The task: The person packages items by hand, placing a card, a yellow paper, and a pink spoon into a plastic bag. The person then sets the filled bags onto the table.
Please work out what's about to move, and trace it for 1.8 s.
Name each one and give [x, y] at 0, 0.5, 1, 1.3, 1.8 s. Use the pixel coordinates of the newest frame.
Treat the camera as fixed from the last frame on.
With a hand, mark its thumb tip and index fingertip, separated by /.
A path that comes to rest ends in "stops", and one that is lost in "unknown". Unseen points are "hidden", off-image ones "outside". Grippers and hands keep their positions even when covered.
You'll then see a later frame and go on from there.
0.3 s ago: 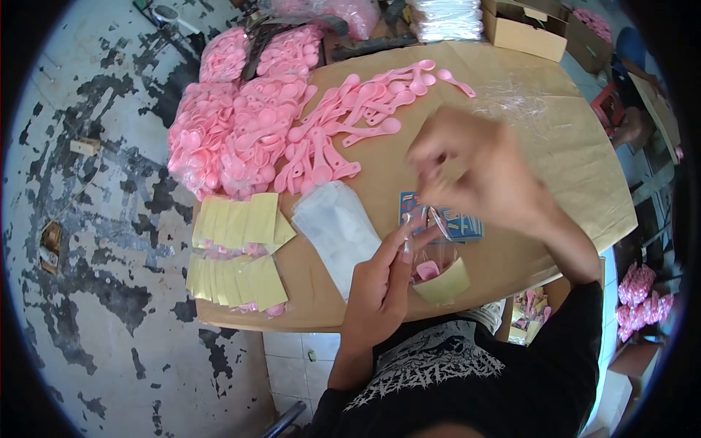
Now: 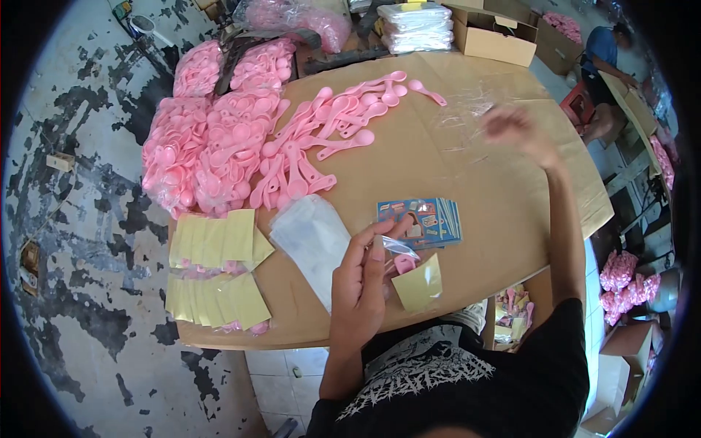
clear plastic bag with yellow paper and pink spoon: [414, 275] [421, 266] [423, 266] [433, 272] [436, 276]
left hand: [377, 247]/[390, 223] [393, 237]/[401, 213] [397, 248]/[407, 233] [407, 255]/[417, 244] [415, 265]/[412, 266]
right hand: [493, 133]/[483, 125] [422, 257]/[407, 233] [432, 242]/[418, 229] [453, 241]/[438, 241] [462, 242]/[455, 253]

